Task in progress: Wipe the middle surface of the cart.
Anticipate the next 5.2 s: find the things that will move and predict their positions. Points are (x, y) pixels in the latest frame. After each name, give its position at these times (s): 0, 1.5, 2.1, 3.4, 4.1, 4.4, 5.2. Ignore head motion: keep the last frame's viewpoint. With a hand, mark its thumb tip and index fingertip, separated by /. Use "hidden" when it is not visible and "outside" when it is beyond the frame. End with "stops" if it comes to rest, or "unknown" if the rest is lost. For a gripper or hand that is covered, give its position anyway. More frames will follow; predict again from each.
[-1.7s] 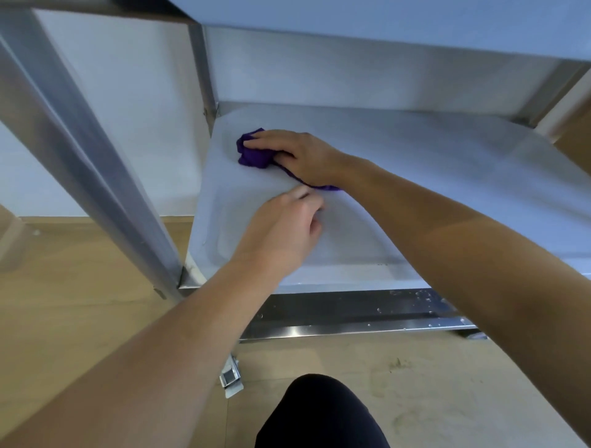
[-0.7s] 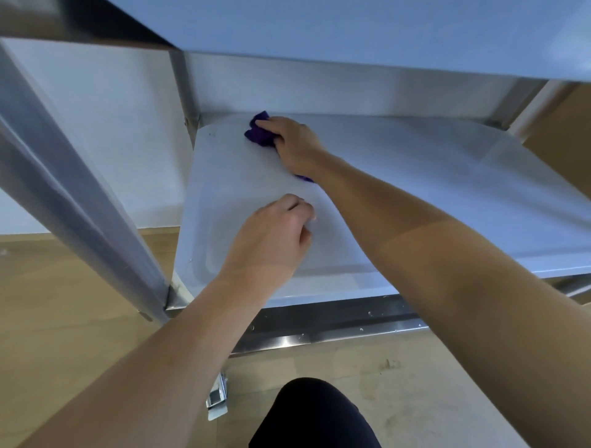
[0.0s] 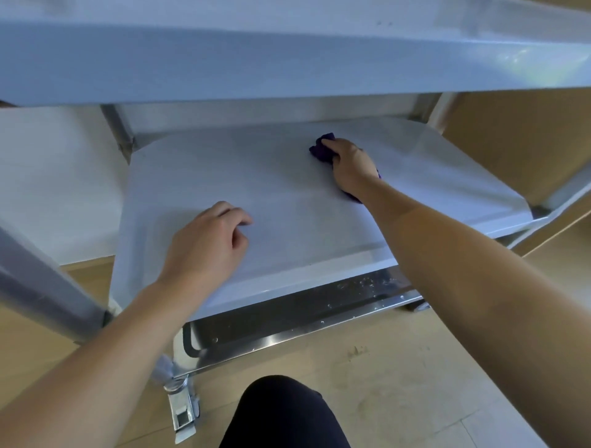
purple cloth: (325, 151) (441, 148) (362, 150) (401, 156) (403, 168) (465, 167) (368, 184)
left hand: (234, 229)/(248, 221) (364, 229)/(379, 217) (365, 231)/(379, 219) (367, 230)/(377, 217) (365, 230)/(376, 220) (363, 229)/(374, 221) (349, 235)/(356, 230)
right hand: (343, 156)/(324, 137) (445, 153)/(440, 149) (376, 154)/(359, 140) (417, 162)/(400, 148) (423, 175)/(403, 160) (481, 175)/(462, 156) (381, 190)/(360, 170)

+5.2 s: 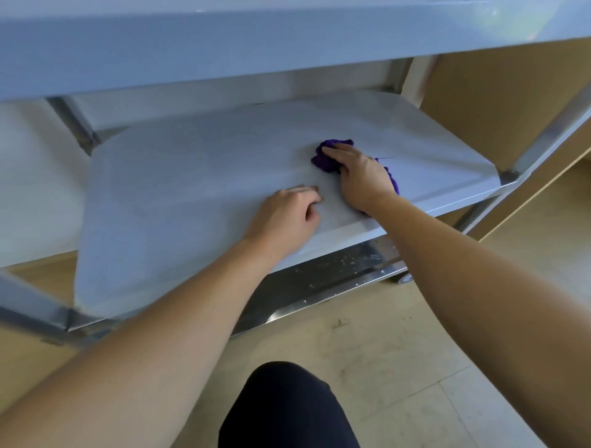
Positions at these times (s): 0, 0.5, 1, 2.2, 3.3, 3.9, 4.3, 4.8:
purple cloth: (332, 158) (323, 154) (156, 183) (203, 332) (194, 366) (190, 361) (185, 366) (199, 362)
left hand: (307, 209)/(316, 204) (148, 251)/(164, 238) (146, 251)/(162, 234) (159, 374)/(178, 355) (188, 360)/(189, 367) (169, 350)/(164, 350) (149, 347)/(157, 331) (175, 368)/(182, 345)
right hand: (345, 164)/(324, 144) (335, 161)/(317, 140) (172, 197)/(143, 172) (210, 353)/(231, 338) (198, 338)/(210, 349) (203, 335)/(217, 328) (206, 333)/(213, 320) (198, 383)/(206, 355)

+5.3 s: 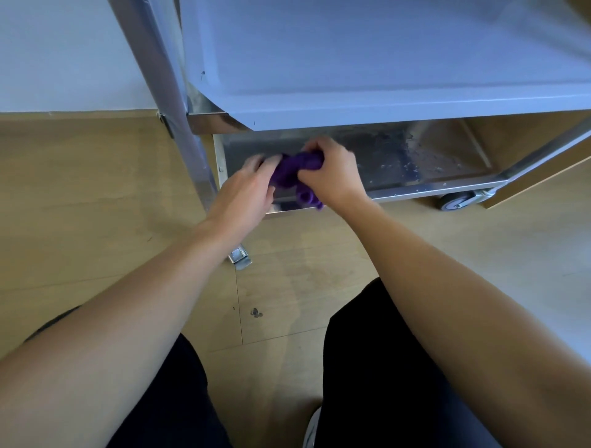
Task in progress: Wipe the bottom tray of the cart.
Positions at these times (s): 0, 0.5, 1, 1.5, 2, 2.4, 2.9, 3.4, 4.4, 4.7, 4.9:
purple cloth: (296, 172) (266, 190) (256, 171) (256, 172) (280, 169) (283, 174) (300, 172) (363, 172) (463, 160) (428, 168) (467, 156)
left hand: (271, 187)/(279, 156) (242, 227)/(241, 209) (244, 245)/(240, 201) (243, 246)/(236, 207) (262, 232)/(259, 202) (278, 225)/(272, 211) (298, 222)/(297, 201) (347, 227)/(348, 197) (405, 225)/(398, 195) (404, 227)/(397, 198) (408, 223)/(399, 201)
right hand: (307, 173)/(304, 159) (272, 197)/(268, 186) (263, 180)/(258, 159) (262, 180)/(257, 162) (285, 176)/(282, 158) (283, 185)/(282, 164) (304, 186)/(300, 172) (365, 190)/(361, 174) (458, 163)/(459, 149) (432, 178)/(426, 162) (470, 160)/(469, 147)

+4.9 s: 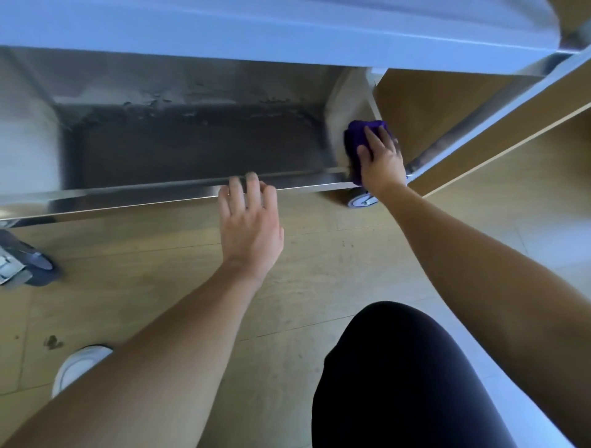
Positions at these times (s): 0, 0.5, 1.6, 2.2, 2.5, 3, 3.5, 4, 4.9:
purple cloth: (364, 141) (356, 136) (287, 123) (256, 118) (342, 113) (321, 110) (257, 113) (249, 105) (228, 94)
left hand: (267, 227)/(257, 196) (265, 181)/(255, 164) (263, 184)/(253, 165) (268, 189)/(258, 170) (269, 188)/(259, 167) (269, 189)/(259, 170) (272, 189)/(261, 170) (270, 189)/(261, 167) (183, 201)/(170, 183)
right hand: (365, 146)/(369, 130) (358, 139)/(360, 121) (293, 132)/(289, 109) (261, 130)/(257, 108) (343, 115)/(349, 99) (323, 118)/(325, 98) (263, 128)/(255, 105) (253, 117)/(249, 94) (232, 101)/(231, 80)

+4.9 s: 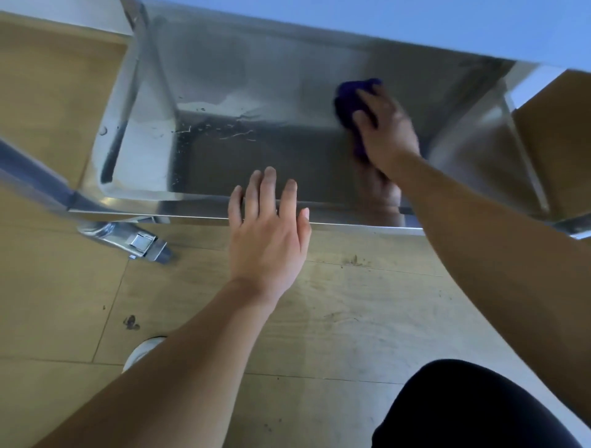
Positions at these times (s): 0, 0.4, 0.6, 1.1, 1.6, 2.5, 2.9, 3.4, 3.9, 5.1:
purple cloth: (356, 105) (295, 128) (396, 138) (366, 171) (306, 149) (289, 96) (133, 120) (113, 138) (246, 112) (498, 184)
left hand: (296, 206)/(283, 186) (297, 208)/(283, 189) (327, 218)/(317, 199) (340, 220)/(329, 203) (275, 225)/(264, 201) (245, 242)/(238, 198) (244, 250)/(230, 206) (245, 252)/(234, 220) (281, 222)/(270, 195) (346, 239)/(347, 208)
right hand: (359, 113)/(360, 92) (304, 147)/(296, 122) (401, 149)/(401, 126) (365, 193)/(362, 164) (299, 167)/(301, 138) (283, 104)/(287, 79) (146, 135)/(131, 106) (133, 162)/(112, 130) (251, 131)/(245, 103) (478, 192)/(495, 170)

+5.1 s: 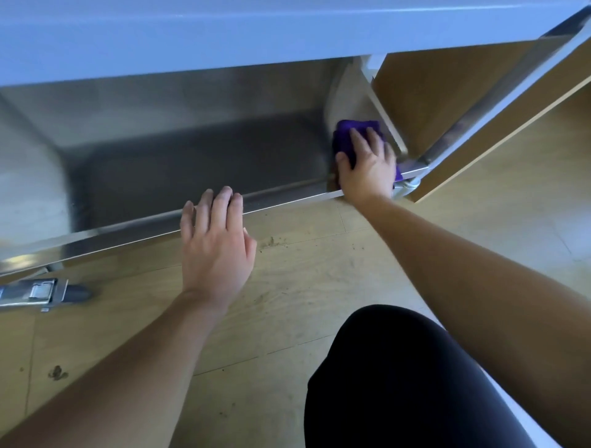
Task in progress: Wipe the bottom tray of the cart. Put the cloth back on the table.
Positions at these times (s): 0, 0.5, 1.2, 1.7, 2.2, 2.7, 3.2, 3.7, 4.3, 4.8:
purple cloth: (357, 141) (370, 139) (374, 138) (268, 155) (243, 183) (66, 218) hidden hidden hidden hidden
left hand: (235, 228)/(229, 200) (235, 232)/(233, 199) (234, 239)/(236, 199) (216, 236)/(226, 211) (191, 232)/(198, 176) unknown
right hand: (343, 153)/(354, 130) (367, 151)/(371, 129) (373, 152)/(378, 128) (262, 179)/(282, 138) (248, 209)/(273, 184) unknown

